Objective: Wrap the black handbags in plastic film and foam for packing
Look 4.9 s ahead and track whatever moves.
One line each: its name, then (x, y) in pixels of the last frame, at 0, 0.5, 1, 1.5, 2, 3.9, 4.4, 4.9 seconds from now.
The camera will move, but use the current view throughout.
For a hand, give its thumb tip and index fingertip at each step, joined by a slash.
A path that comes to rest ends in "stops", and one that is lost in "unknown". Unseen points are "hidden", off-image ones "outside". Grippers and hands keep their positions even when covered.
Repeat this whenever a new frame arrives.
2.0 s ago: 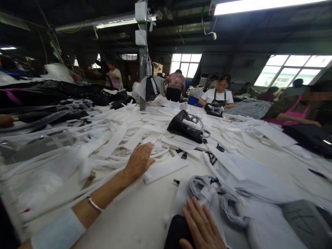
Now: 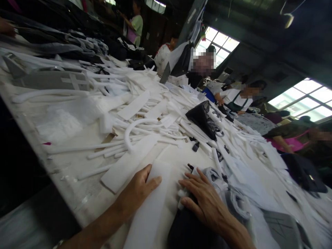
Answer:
black handbag with wrapped straps: (200, 228) (203, 210) (202, 217) (201, 226) (197, 239) hidden hidden (213, 188)
white foam strip: (150, 207) (158, 199) (185, 202) (175, 216) (178, 206) (196, 195) hidden hidden
left hand: (163, 177)/(163, 173) (167, 178)/(166, 177) (194, 179)/(192, 177) (198, 176)/(196, 173) (179, 191)/(190, 181) (202, 186)/(198, 180) (199, 179)/(198, 175) (198, 168)/(198, 168)
right hand: (181, 201)/(178, 185) (190, 208)/(190, 200) unknown

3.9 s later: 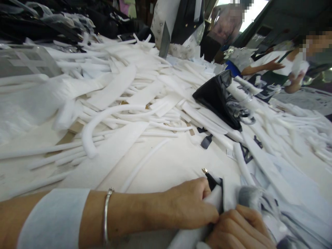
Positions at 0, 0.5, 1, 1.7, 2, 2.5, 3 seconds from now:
black handbag with wrapped straps: hidden hidden (261, 243) outside outside outside outside
white foam strip: (200, 225) hidden hidden (182, 202) (173, 221) (181, 240) (201, 220)
left hand: (210, 220)/(204, 204) (207, 197)/(205, 191) (206, 176)/(207, 178) (205, 175)/(204, 178) (200, 178)/(203, 176) (171, 246)/outside (193, 244)/(190, 228)

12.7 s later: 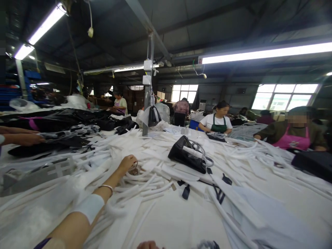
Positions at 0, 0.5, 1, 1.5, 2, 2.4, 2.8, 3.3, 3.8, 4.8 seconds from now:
brown hang tag: (134, 169) (124, 163) outside outside outside outside hidden outside hidden hidden
left hand: (140, 161)/(138, 162) (124, 150)/(122, 153) (100, 219)/(102, 224) outside outside outside outside unknown

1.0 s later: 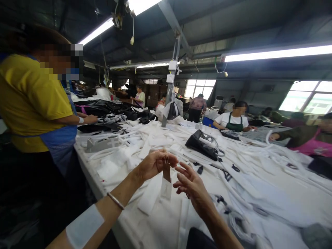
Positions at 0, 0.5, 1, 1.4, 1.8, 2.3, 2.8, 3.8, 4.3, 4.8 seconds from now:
brown hang tag: (167, 172) (168, 193) (165, 205) (174, 210) (174, 228) (190, 212) hidden hidden hidden hidden
left hand: (167, 156)/(168, 158) (168, 171)/(169, 170) (173, 188)/(173, 187) (165, 188)/(171, 187) (176, 208)/(178, 204) (199, 233)/(205, 247) (194, 199)/(194, 205) (211, 194)/(212, 201) (209, 194)/(213, 197) (209, 197)/(213, 201)
right hand: (179, 173)/(179, 163) (174, 197)/(175, 181) (174, 200)/(173, 193) (179, 203)/(178, 202) (184, 200)/(185, 208) (197, 205)/(196, 215) (222, 211)/(228, 221) (223, 196)/(222, 200) (226, 203)/(219, 206) (219, 202)/(218, 207)

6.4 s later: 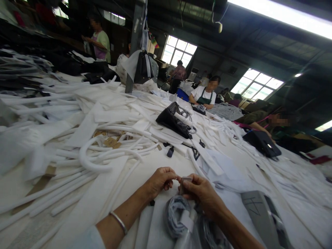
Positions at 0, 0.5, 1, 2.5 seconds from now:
black handbag with wrapped straps: (192, 241) (192, 241) (192, 241) outside
left hand: (178, 176)/(176, 178) (183, 182)/(181, 183) (177, 179)/(179, 171) (196, 222)/(196, 201)
right hand: (184, 180)/(184, 184) (175, 194)/(176, 182) (177, 184)/(181, 187) unknown

